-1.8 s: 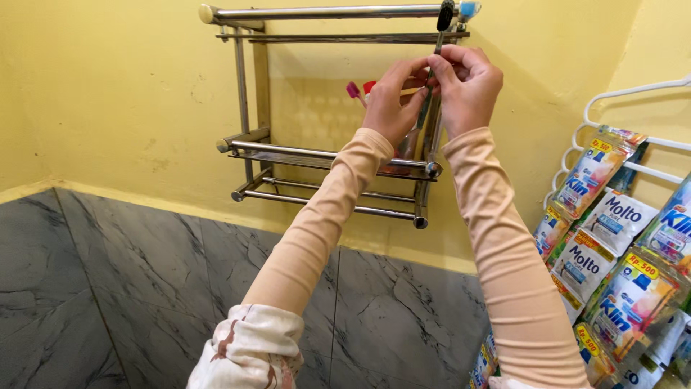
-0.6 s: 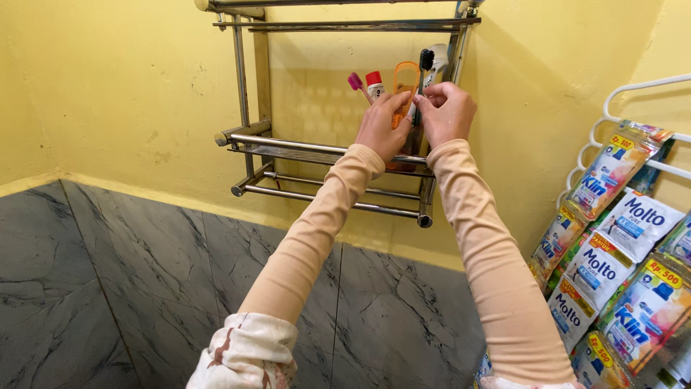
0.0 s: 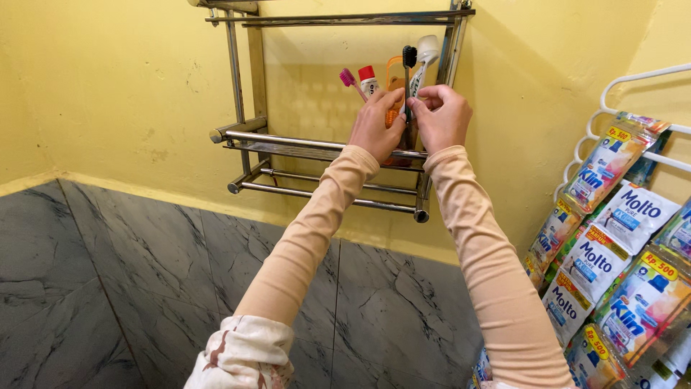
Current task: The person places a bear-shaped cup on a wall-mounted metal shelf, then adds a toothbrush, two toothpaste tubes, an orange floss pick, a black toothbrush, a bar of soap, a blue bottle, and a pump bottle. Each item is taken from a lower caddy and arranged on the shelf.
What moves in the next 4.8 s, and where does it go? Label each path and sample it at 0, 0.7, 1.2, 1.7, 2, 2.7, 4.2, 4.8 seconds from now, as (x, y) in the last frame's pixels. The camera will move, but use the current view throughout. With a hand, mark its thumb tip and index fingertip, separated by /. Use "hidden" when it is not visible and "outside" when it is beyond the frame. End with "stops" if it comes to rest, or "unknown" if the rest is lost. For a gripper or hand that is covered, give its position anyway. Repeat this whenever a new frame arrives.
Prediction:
black toothbrush: (408, 89) (403, 92) (410, 89) (426, 87) (423, 86) (413, 93) (406, 103) (406, 103)
left hand: (403, 115)/(403, 91) (396, 120)/(396, 92) (400, 123)/(399, 94) (404, 127)/(403, 89) (404, 127)/(405, 88) (400, 127)/(404, 85) (381, 133)/(384, 92) (293, 186)/(286, 150)
right hand: (411, 100)/(420, 95) (406, 110)/(416, 102) (408, 101)/(414, 105) (421, 101)/(428, 118) (415, 107)/(426, 111) (408, 112)/(425, 102) (412, 122)/(428, 109) (324, 180)/(338, 159)

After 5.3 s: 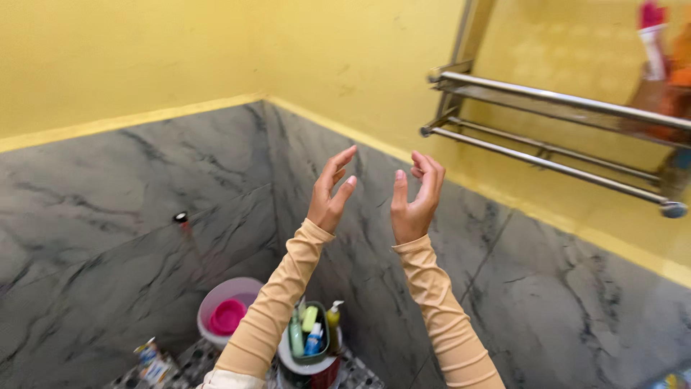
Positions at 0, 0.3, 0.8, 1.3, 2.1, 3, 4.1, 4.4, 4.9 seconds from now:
pale green soap case: (310, 318) (310, 318) (310, 318) (310, 318) (310, 318) (307, 321) (307, 316) (305, 314) (300, 279)
left hand: (352, 179)/(352, 148) (298, 193)/(298, 167) (300, 236)/(300, 216) (299, 278)/(299, 262) (297, 324)/(296, 316) (305, 321)/(310, 322) (301, 315)/(308, 315) (303, 312)/(307, 309) (295, 287)/(293, 276)
right hand: (401, 170)/(414, 153) (354, 188)/(363, 171) (342, 231)/(349, 219) (338, 269)/(342, 259) (310, 316)/(317, 306) (300, 323)/(312, 315) (301, 320)/(313, 310) (302, 316)/(308, 304) (307, 286)/(316, 270)

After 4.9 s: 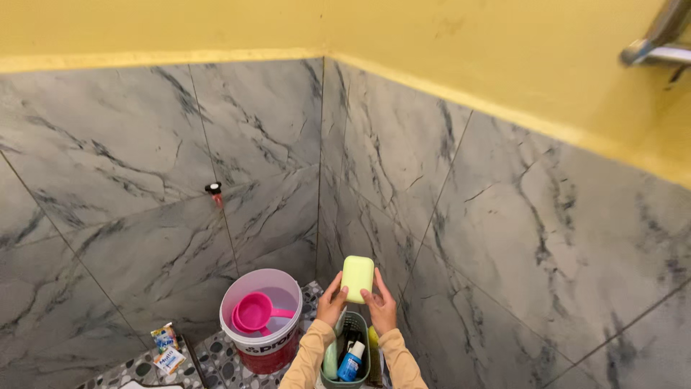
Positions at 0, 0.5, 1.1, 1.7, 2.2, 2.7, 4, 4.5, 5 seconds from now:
pale green soap case: (357, 279) (421, 207) outside outside outside outside outside stops
left hand: (345, 288)/(342, 274) (408, 216)/(401, 193) outside outside outside outside outside (448, 66)/(445, 44) (324, 182)/(338, 161)
right hand: (364, 291)/(376, 270) (426, 232)/(451, 196) outside outside outside outside outside (680, 126)/outside (487, 212)/(489, 189)

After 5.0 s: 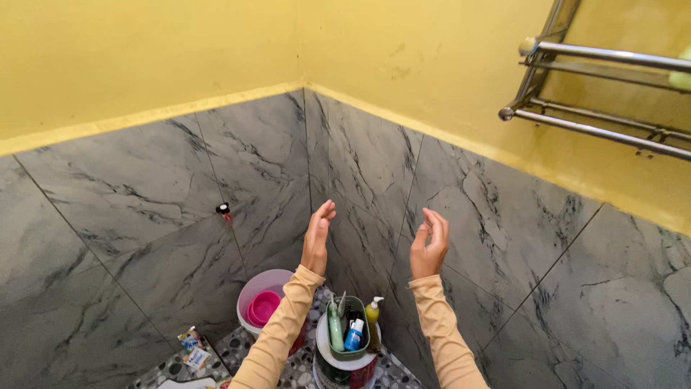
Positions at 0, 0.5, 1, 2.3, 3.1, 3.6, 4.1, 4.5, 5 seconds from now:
blue bottle with white cap: (354, 335) (354, 335) (354, 335) (356, 336) (361, 306) (386, 250) (438, 198) (538, 101) outside
left hand: (322, 220)/(329, 202) (331, 278)/(335, 266) (328, 309)/(332, 301) (350, 326)/(353, 327) (360, 317)/(355, 296) (381, 263)/(375, 242) (430, 215)/(421, 184) (522, 130)/(513, 87) outside
right hand: (425, 225)/(424, 211) (405, 280)/(406, 269) (391, 307)/(391, 299) (352, 326)/(360, 317) (361, 307)/(369, 292) (394, 258)/(398, 242) (451, 211)/(454, 188) (552, 125)/(567, 88) outside

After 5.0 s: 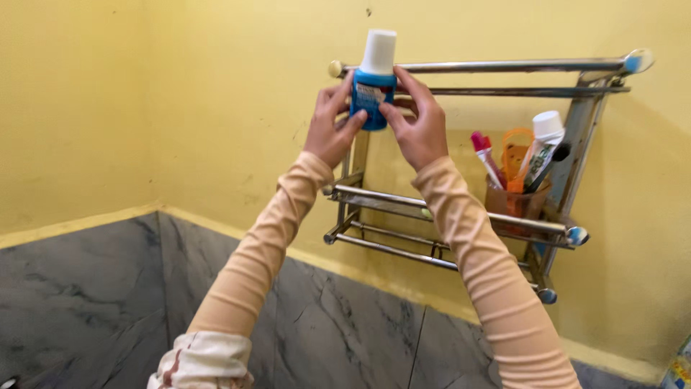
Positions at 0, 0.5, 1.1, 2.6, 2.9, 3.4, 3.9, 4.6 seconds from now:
blue bottle with white cap: (374, 84) (394, 10) (398, 53) (381, 58) (381, 58) (381, 58) hidden hidden
left hand: (363, 114)/(351, 70) (384, 42)/outside (384, 52)/(384, 47) (307, 67)/(314, 51) (234, 128)/(255, 107) (119, 242)/(162, 211) (92, 318)/(139, 284) outside/(181, 383)
right hand: (381, 106)/(396, 65) (401, 29)/outside (401, 60)/(414, 40) (411, 65)/(422, 39) (383, 129)/(392, 109) (318, 222)/(326, 201) (278, 293)/(286, 274) outside/(282, 374)

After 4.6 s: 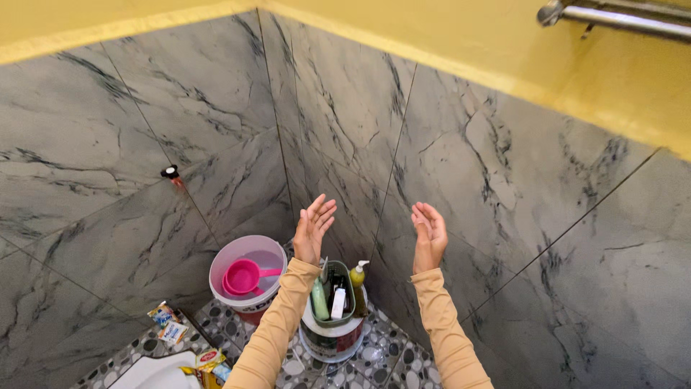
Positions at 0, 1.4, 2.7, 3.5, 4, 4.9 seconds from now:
black pump bottle with white label: (338, 300) (333, 299) (338, 289) (351, 226) (374, 189) outside
left hand: (301, 210)/(323, 195) (320, 284)/(336, 287) (330, 281)/(335, 285) (334, 227)/(341, 224) (359, 197)/(360, 184) (623, 0)/outside
right hand: (421, 218)/(424, 204) (329, 290)/(338, 280) (330, 288)/(335, 280) (347, 237)/(360, 221) (368, 209)/(387, 184) (674, 25)/outside

